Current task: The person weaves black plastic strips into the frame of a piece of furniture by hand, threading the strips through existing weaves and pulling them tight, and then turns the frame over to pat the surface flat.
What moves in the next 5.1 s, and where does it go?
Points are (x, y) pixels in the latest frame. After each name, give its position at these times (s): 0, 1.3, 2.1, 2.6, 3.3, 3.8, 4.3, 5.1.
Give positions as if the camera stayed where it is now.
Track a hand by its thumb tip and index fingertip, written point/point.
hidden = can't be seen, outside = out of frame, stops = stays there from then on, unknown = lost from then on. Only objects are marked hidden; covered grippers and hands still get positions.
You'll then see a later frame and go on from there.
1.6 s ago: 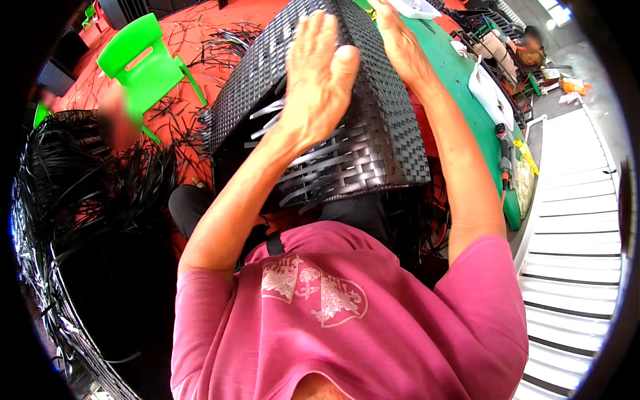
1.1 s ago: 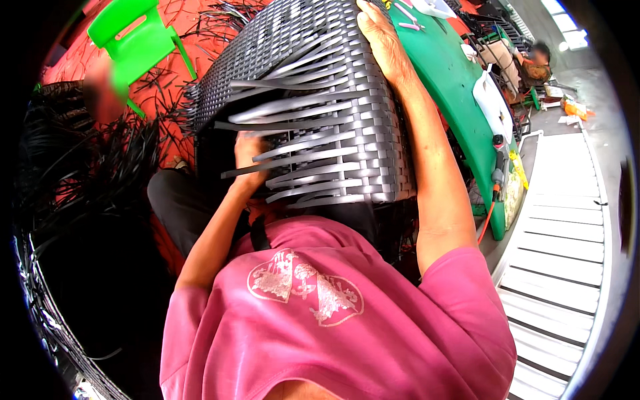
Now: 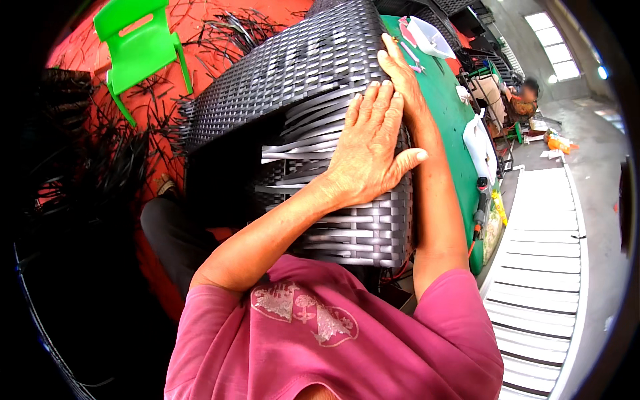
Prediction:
black woven wicker furniture frame: (305, 130) (292, 117) (291, 116) (287, 118) (287, 121) (283, 121) (285, 117) (285, 116)
left hand: (426, 158)/(396, 93) (362, 118)/(347, 85) (349, 109)/(343, 87) (349, 110)/(340, 85) (343, 105)/(341, 86) (330, 99)/(335, 89) (341, 97)/(338, 83) (326, 110)/(329, 89)
right hand: (383, 49)/(384, 36) (361, 79)/(369, 22) (360, 59)/(368, 31) (365, 69)/(362, 63) (364, 67)/(362, 61) (359, 86)/(356, 79) (363, 89)/(353, 80) (366, 59)/(368, 20)

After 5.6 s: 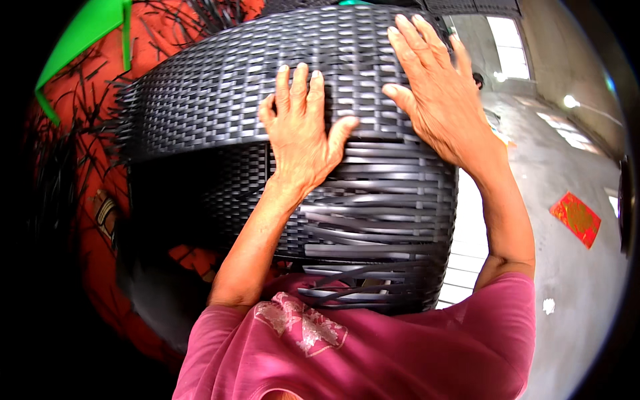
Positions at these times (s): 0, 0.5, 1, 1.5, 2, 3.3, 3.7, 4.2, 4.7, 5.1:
black woven wicker furniture frame: (290, 145) (270, 150) (265, 146) (262, 155) (258, 159) (235, 148) stops
left hand: (350, 121)/(320, 80) (355, 122)/(312, 83) (333, 103)/(291, 74) (330, 111)/(284, 83) (334, 127)/(282, 90) (322, 131)/(292, 100) (312, 123)/(292, 98) (310, 120)/(293, 93) (320, 125)/(299, 97) (320, 124)/(301, 97)
right hand: (388, 86)/(390, 36) (345, 96)/(341, 66) (296, 43)/(286, 9) (275, 45)/(271, 14) (235, 50)/(231, 22) (144, 40)/(137, 21) (140, 47)/(136, 23) (161, 54)/(157, 34) (171, 89)/(175, 60) (183, 118)/(185, 94)

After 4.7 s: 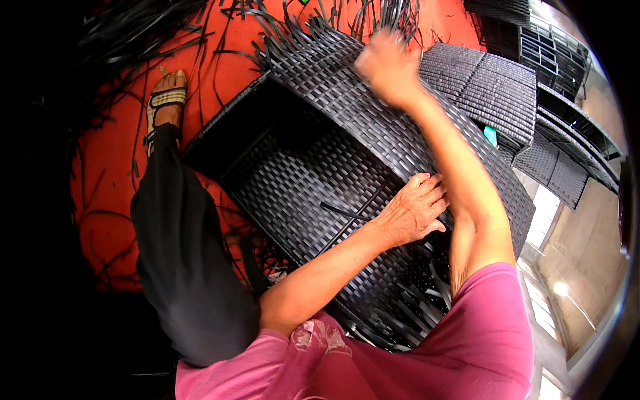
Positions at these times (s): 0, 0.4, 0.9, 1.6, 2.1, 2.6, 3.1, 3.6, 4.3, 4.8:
black woven wicker furniture frame: (360, 170) (358, 174) (357, 167) (357, 164) (357, 164) (353, 165) (355, 164) (357, 153) (364, 158) (367, 160)
left hand: (441, 228)/(449, 200) (443, 229)/(450, 202) (439, 219)/(446, 191) (434, 221)/(441, 190) (431, 222)/(438, 190) (426, 223)/(432, 194) (423, 222)/(430, 198) (426, 224)/(431, 204) (431, 223)/(445, 196) (354, 123)/(360, 121)
right hand: (352, 70)/(368, 46) (333, 103)/(343, 80) (308, 88)/(323, 65) unknown

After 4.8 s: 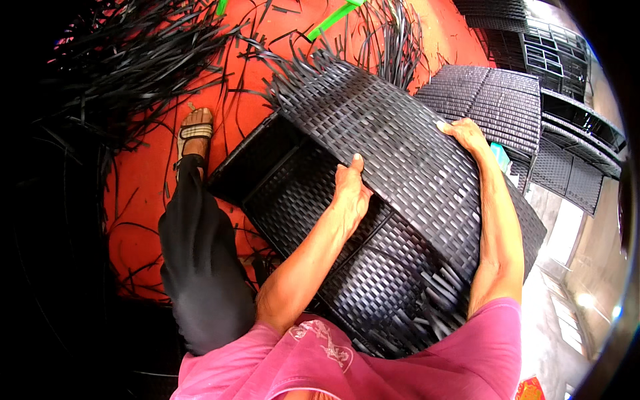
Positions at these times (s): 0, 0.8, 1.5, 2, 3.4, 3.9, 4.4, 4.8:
black woven wicker furniture frame: (375, 185) (372, 149) (379, 159) (388, 197) (406, 238) (392, 232) (387, 227) (386, 221)
left hand: (358, 151)/(365, 149) (353, 156)/(360, 145) (350, 155)/(354, 145) (352, 145)/(366, 139) (422, 237)/(440, 230) (426, 227)/(443, 224) (428, 230)/(445, 227) (410, 200)/(444, 213)
right hand: (439, 126)/(451, 136) (485, 140)/(501, 160) (483, 136)/(497, 157) (474, 130)/(496, 136) (440, 308)/(503, 289) (472, 284)/(517, 255) (474, 187)/(497, 159) (424, 214)/(467, 183)

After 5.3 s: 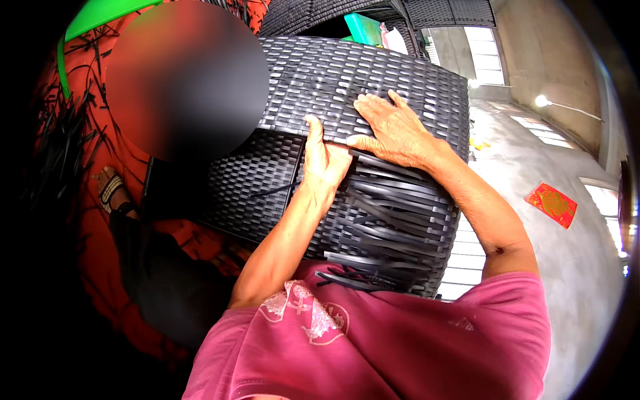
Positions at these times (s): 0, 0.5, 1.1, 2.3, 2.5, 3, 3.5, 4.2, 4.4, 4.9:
black woven wicker furniture frame: (305, 145) (301, 147) (303, 144) (302, 149) (303, 151) (301, 149) (301, 143) (316, 147) (318, 144) (332, 130)
right hand: (351, 143)/(363, 100) (324, 119)/(350, 89) (323, 145)/(350, 92) (350, 134)/(366, 88) (340, 136)/(358, 90) (344, 126)/(354, 93) (336, 28)/(346, 2) (395, 65)/(407, 35) (452, 67)/(485, 55) (449, 34)/(438, 44)

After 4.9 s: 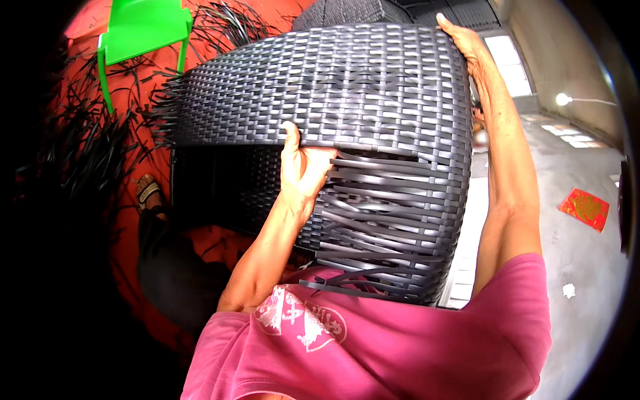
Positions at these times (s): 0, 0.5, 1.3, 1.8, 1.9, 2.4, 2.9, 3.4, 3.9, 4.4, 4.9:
black woven wicker furniture frame: (315, 140) (318, 104) (325, 100) (327, 101) (325, 100) (321, 98) (321, 98) (320, 100) (316, 95) (308, 93) (293, 94)
left hand: (286, 123)/(317, 113) (300, 127)/(329, 106) unknown
right hand: (436, 17)/(432, 33) outside outside (372, 62)/(380, 12) (370, 62)/(375, 10) (373, 64)/(376, 14) (384, 80)/(380, 57) (384, 69)/(380, 60) (374, 57)/(379, 52) (361, 41)/(352, 35) (337, 72)/(323, 52)

